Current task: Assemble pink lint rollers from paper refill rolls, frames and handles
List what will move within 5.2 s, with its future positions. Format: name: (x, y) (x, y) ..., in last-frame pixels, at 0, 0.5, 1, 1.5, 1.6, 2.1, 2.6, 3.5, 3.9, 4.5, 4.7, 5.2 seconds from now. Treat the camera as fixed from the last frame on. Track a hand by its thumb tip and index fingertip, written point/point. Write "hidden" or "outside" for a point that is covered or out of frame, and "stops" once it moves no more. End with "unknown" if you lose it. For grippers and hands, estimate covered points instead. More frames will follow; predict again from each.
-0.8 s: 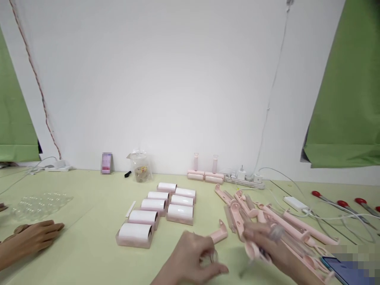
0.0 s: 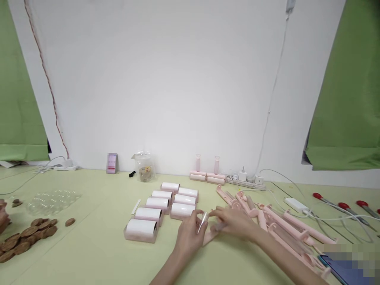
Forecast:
clear-handled screwdriver: hidden hidden (223, 176) (220, 168) (222, 172) (235, 206) (278, 223) (258, 261) (257, 283) (253, 266) outside (241, 234)
pink roller frame: (212, 234) (223, 233) hidden hidden hidden hidden hidden hidden hidden hidden hidden hidden
clear roller handle: (202, 222) hidden hidden hidden hidden (213, 202) stops
pink roller frame: (216, 176) (216, 176) (216, 176) (215, 171) (216, 167) (226, 218) (236, 212) (218, 268) (221, 272) (245, 271) (251, 267) (245, 266)
white paper roll: (216, 180) (216, 180) (216, 180) (215, 175) (215, 172) (227, 230) (224, 215) (209, 258) (211, 261) (225, 255) (213, 233) (205, 228)
translucent roller cover: (216, 182) (216, 182) (216, 182) (214, 177) (215, 173) (227, 233) (216, 236) (220, 222) stops
clear roller handle: (217, 166) (217, 166) (217, 166) (218, 162) (221, 158) (229, 194) (273, 208) (242, 275) (240, 280) hidden hidden hidden
left hand: (205, 222)/(204, 215) (212, 222)/(208, 205) (241, 241)/(217, 206) (235, 224)/(225, 205) (237, 226)/(221, 199) (223, 249)/(205, 213) (213, 250)/(199, 213) (222, 250)/(220, 235) (223, 254)/(220, 241) (237, 245)/(225, 235) (225, 228)/(216, 222) (213, 234)/(209, 219)
right hand: (214, 230)/(211, 222) (235, 227)/(229, 233) (220, 177)/(220, 174) (217, 167)/(219, 166) (219, 163)/(222, 164) (224, 204)/(227, 208) (255, 207)/(253, 206) (236, 250)/(234, 255) (232, 258)/(230, 264) (252, 278)/(241, 273) (262, 270)/(255, 268) (221, 225)/(220, 222)

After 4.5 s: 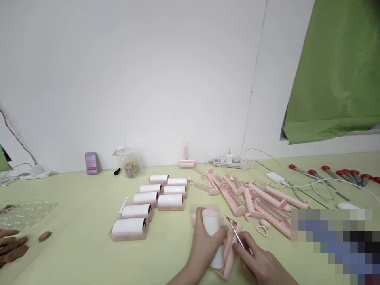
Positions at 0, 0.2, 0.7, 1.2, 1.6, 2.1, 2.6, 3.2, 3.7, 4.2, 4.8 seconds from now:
clear-handled screwdriver: (239, 240) (259, 255) (227, 216) (222, 211) (221, 210) (222, 209) (215, 201) (207, 212) (211, 234) (233, 211) (252, 225)
pink roller frame: (232, 253) (237, 245) (236, 256) stops
white paper roll: (213, 237) (201, 219) (194, 214) (198, 219) (198, 220) (197, 218) (187, 208) (177, 204) (170, 202) (197, 209) (191, 226)
translucent roller cover: (205, 211) (205, 211) (205, 211) (205, 211) (205, 211) (205, 211) (205, 211) (205, 211) (205, 211) (205, 211) (193, 236)
round pink end cap: hidden hidden hidden (209, 211) (208, 216) (207, 214) (204, 203) hidden hidden hidden hidden
left hand: (224, 225)/(213, 217) (213, 212)/(204, 207) (202, 217)/(198, 204) (203, 223)/(203, 209) (205, 225)/(203, 211) (202, 223)/(200, 211) (192, 210)/(189, 201) (187, 203)/(181, 192) (182, 199)/(169, 190) (204, 213)/(201, 198) (193, 230)/(197, 216)
right hand: (238, 251)/(228, 247) (247, 241)/(241, 241) (208, 210)/(207, 207) (208, 211)/(207, 207) (208, 212)/(207, 207) (209, 210)/(207, 204) (206, 199)/(203, 198) (199, 206)/(197, 206) (196, 230)/(194, 228) (218, 201)/(218, 202) (232, 215)/(229, 214)

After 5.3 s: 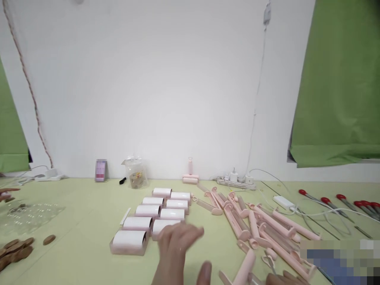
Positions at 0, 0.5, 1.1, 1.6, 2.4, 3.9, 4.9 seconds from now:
clear-handled screwdriver: (248, 257) (241, 264) (247, 260) (234, 251) (255, 268) (234, 197) (201, 173)
pink roller frame: (223, 261) (205, 243) (209, 239) (212, 234) (210, 237) (213, 234) hidden
clear roller handle: (239, 264) (221, 247) (224, 251) (214, 254) (228, 266) (226, 270) hidden
left hand: (191, 254)/(193, 225) (189, 230)/(185, 203) (213, 241)/(214, 236) (213, 217)/(230, 237) (229, 264)/(228, 283) (233, 281)/(221, 249) (225, 217)/(213, 201)

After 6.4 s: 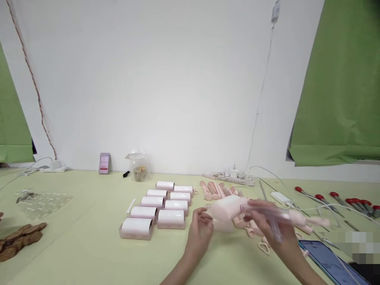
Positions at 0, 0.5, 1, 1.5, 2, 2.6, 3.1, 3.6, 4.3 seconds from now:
clear-handled screwdriver: (275, 228) (281, 257) (258, 268) (265, 275) (263, 272) (252, 260) (248, 223) (247, 227) (235, 214)
pink roller frame: (233, 207) (224, 260) (223, 266) (226, 268) (223, 269) (223, 264) stops
white paper roll: (221, 211) (213, 255) (215, 256) (217, 260) (214, 258) (208, 235) (208, 212) (208, 213) (202, 207)
translucent roller cover: (221, 225) (218, 217) stops
clear roller handle: (270, 213) (251, 274) (241, 275) (241, 272) (245, 283) (240, 277) stops
left hand: (210, 219)/(209, 211) (228, 242)/(222, 234) (227, 246)/(226, 236) (230, 245)/(224, 236) (230, 249)/(226, 239) (220, 228)/(213, 221) (215, 215)/(209, 208) (212, 217)/(208, 211) (208, 209)/(203, 199)
right hand: (247, 212)/(244, 207) (278, 253)/(259, 234) (242, 262)/(236, 269) (246, 259)/(244, 269) (245, 259)/(243, 272) (238, 247)/(231, 248) (233, 214)/(230, 223) (232, 216)/(228, 224) (226, 208)/(234, 217)

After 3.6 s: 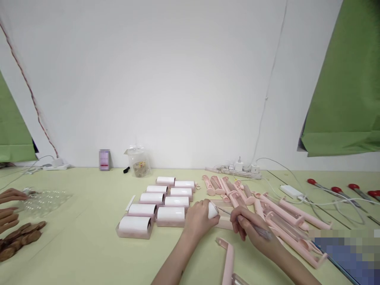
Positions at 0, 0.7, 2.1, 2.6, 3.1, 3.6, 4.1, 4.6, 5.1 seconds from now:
clear-handled screwdriver: (254, 227) (241, 213) hidden hidden hidden hidden hidden hidden hidden
pink roller frame: (228, 263) (228, 263) (228, 263) (228, 263) (228, 263) (228, 263) (228, 266) (227, 270) (227, 274)
white paper roll: (210, 211) (204, 204) (227, 204) (234, 198) (260, 194) (202, 226) (172, 246) (168, 229) (169, 224)
translucent roller cover: (224, 219) (224, 219) (224, 219) (224, 219) (227, 210) (198, 252) (170, 259) (167, 239) (169, 234)
clear roller handle: (240, 280) (240, 280) (240, 280) (240, 280) (240, 280) (240, 280) (241, 283) outside outside
left hand: (215, 215)/(210, 208) (210, 207)/(205, 196) (237, 203)/(229, 191) (242, 198)/(231, 184) (229, 220)/(224, 202) (196, 261)/(197, 231) (173, 261)/(158, 238) (165, 241)/(165, 235) (208, 249)/(205, 254)
right hand: (237, 216)/(232, 224) (230, 206)/(239, 215) (224, 187)/(229, 189) (237, 203)/(236, 182) (253, 189)/(261, 177) (205, 239)/(199, 214) (175, 254)/(170, 245) (176, 236)/(170, 225) outside

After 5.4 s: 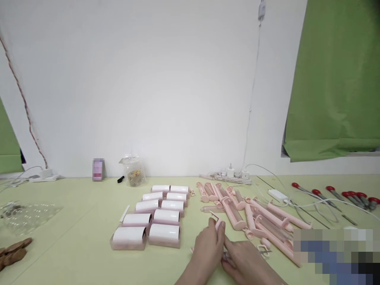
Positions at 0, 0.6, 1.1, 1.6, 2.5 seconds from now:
pink roller frame: (220, 230) (223, 218) (215, 224) stops
clear roller handle: (229, 257) (244, 242) (209, 232) (222, 246) (228, 242)
left hand: (222, 223)/(220, 229) (232, 223)/(228, 219) (201, 210)/(216, 230) (220, 223)/(230, 243) (225, 248)/(224, 239)
right hand: (230, 257)/(218, 243) (249, 239)/(228, 230) (247, 204)/(253, 224) (242, 201)/(243, 219) (222, 191)/(224, 202)

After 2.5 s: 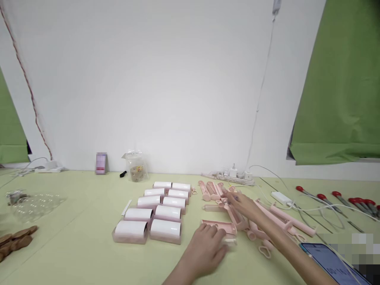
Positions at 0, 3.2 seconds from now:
white paper roll in translucent cover: (131, 231) (145, 228)
left hand: (225, 247)/(224, 238) (140, 219)/(136, 207)

